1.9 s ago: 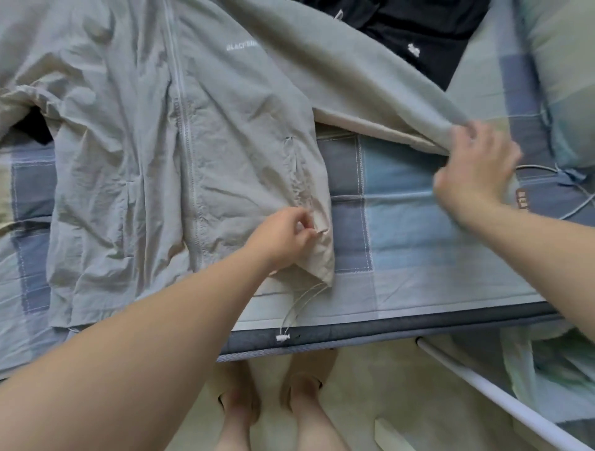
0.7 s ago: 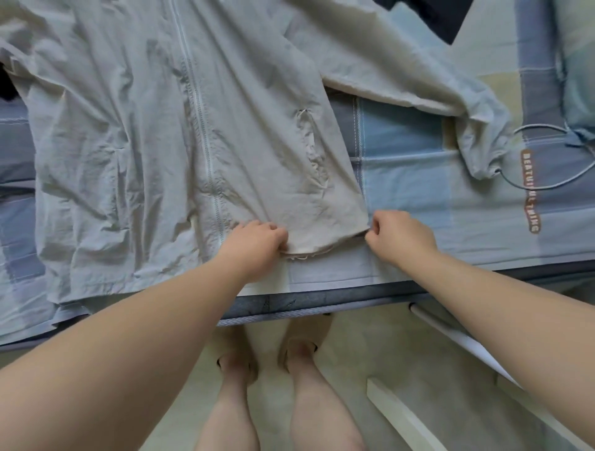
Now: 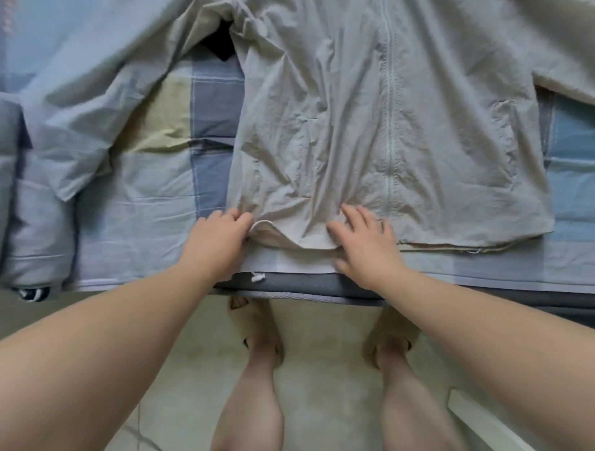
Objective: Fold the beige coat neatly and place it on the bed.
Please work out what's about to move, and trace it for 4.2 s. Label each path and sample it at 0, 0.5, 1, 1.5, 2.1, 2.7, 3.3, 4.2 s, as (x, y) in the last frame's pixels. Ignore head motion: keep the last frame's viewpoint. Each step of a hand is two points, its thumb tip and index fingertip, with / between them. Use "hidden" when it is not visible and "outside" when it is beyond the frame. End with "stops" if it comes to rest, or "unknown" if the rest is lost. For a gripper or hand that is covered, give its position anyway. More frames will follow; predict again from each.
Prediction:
beige hooded coat: (389, 60) (342, 53) (360, 56) (389, 65) (436, 45) (434, 69) (437, 69) (520, 28)
left hand: (242, 239)/(240, 230) (187, 247)/(189, 227) (275, 254)/(264, 229) (461, 256)/(457, 230) (496, 199)/(479, 202) (496, 244)/(488, 239) (515, 234)/(504, 236) outside
right hand: (338, 261)/(333, 227) (319, 255)/(317, 250) (359, 267)/(351, 232) (502, 241)/(509, 232) (524, 223)/(535, 209) (563, 255)/(543, 231) outside/(584, 224) outside

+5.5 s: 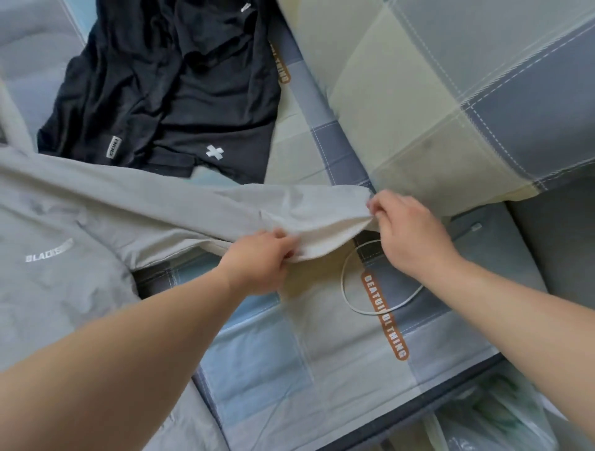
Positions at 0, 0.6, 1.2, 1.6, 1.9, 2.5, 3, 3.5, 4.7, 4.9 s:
beige hooded coat: (51, 288) (72, 239) (127, 162) (131, 210) (133, 224) outside outside outside outside outside
left hand: (282, 263)/(289, 257) (274, 211)/(275, 186) (297, 119)/(290, 98) (330, 168)/(301, 129) (363, 209)/(350, 167) (153, 316)/(141, 263) outside outside outside outside
right hand: (382, 211)/(374, 214) (346, 214)/(343, 206) (407, 153)/(409, 122) (420, 136)/(430, 111) (418, 143)/(416, 117) (194, 319)/(188, 278) outside/(66, 421) outside/(9, 402) outside outside

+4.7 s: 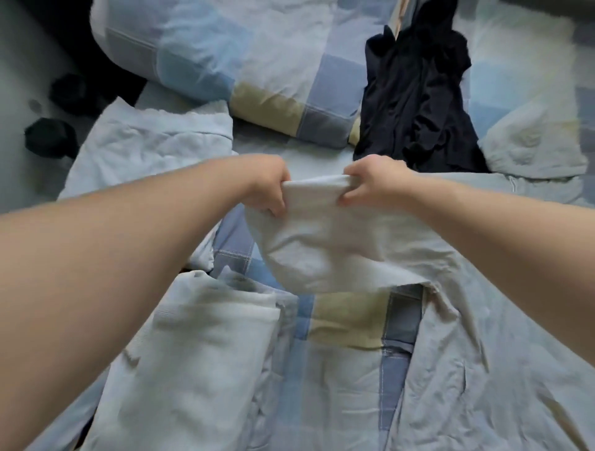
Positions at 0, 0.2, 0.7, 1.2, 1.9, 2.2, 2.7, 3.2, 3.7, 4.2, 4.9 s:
beige hooded coat: (493, 312) (471, 305) (316, 231) (329, 193) (494, 326) (516, 328) (508, 331) (499, 334) (499, 334) (465, 294) (467, 240)
left hand: (284, 214)/(281, 205) (222, 184)/(212, 178) (158, 145)/(150, 150) (149, 158)/(137, 159) (399, 325)/(395, 308) outside outside outside/(450, 442) (563, 315)/(538, 288) (500, 173)/(483, 148) (491, 133)/(479, 135)
right hand: (341, 200)/(356, 193) (336, 169)/(345, 166) (233, 155)/(231, 162) (209, 157)/(213, 138) (487, 348)/(495, 321) outside/(504, 433) outside outside/(549, 434) outside (559, 202)/(572, 179) (535, 151)/(535, 154)

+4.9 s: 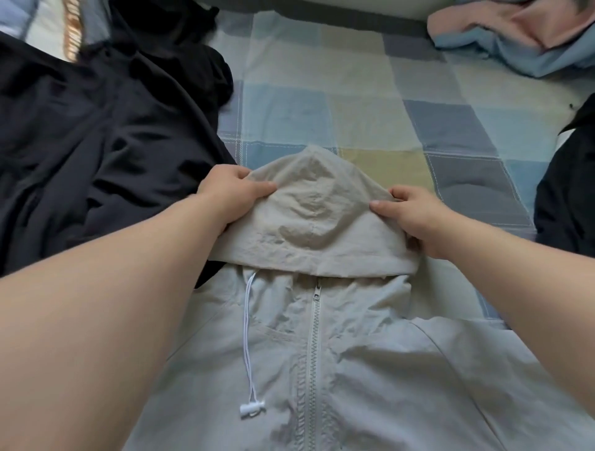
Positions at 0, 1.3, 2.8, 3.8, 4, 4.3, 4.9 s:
beige hooded coat: (313, 381) outside hidden hidden outside outside hidden
left hand: (279, 186)/(268, 192) outside/(285, 366) unknown
right hand: (367, 204)/(369, 207) outside/(331, 400) unknown

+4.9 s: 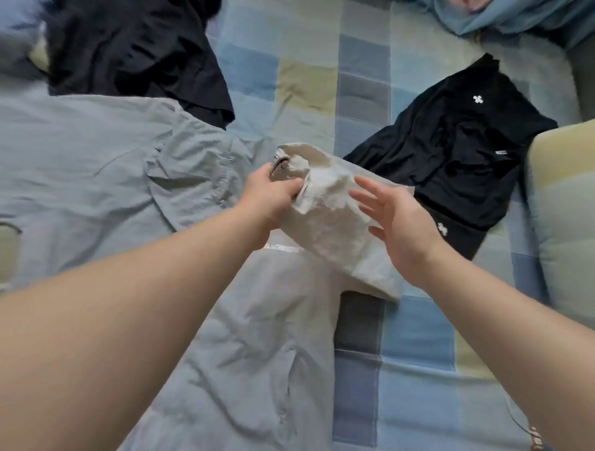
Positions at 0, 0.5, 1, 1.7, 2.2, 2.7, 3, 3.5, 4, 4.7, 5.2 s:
beige hooded coat: (223, 270) outside outside outside (5, 187) (7, 170) outside (73, 198) (72, 251) (69, 287) (77, 287)
left hand: (304, 184)/(303, 174) outside outside outside outside outside outside (15, 150)/(22, 118) (30, 275)/(54, 245) outside/(6, 410) outside
right hand: (379, 184)/(350, 175) outside outside outside (57, 138)/(67, 110) (52, 93)/(54, 96) (36, 126)/(48, 92) (47, 147)/(70, 126) (114, 261)/(136, 236) (95, 450)/outside outside

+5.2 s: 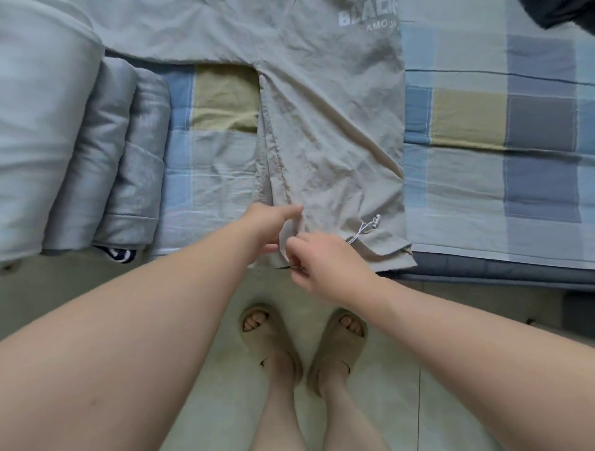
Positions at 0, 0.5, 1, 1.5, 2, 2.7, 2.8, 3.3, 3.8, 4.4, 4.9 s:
beige hooded coat: (330, 98) (323, 98) (321, 94) (317, 96) (312, 98) (312, 98) (312, 98) outside outside outside outside
left hand: (300, 208)/(288, 216) (266, 225)/(257, 231) (264, 229)/(245, 189) (308, 175)/(302, 139) (300, 254)/(290, 225) outside outside outside outside outside outside
right hand: (293, 271)/(295, 264) (332, 253)/(324, 224) (328, 271)/(317, 252) (327, 160)/(339, 127) (342, 251)/(339, 231) outside outside outside outside outside outside

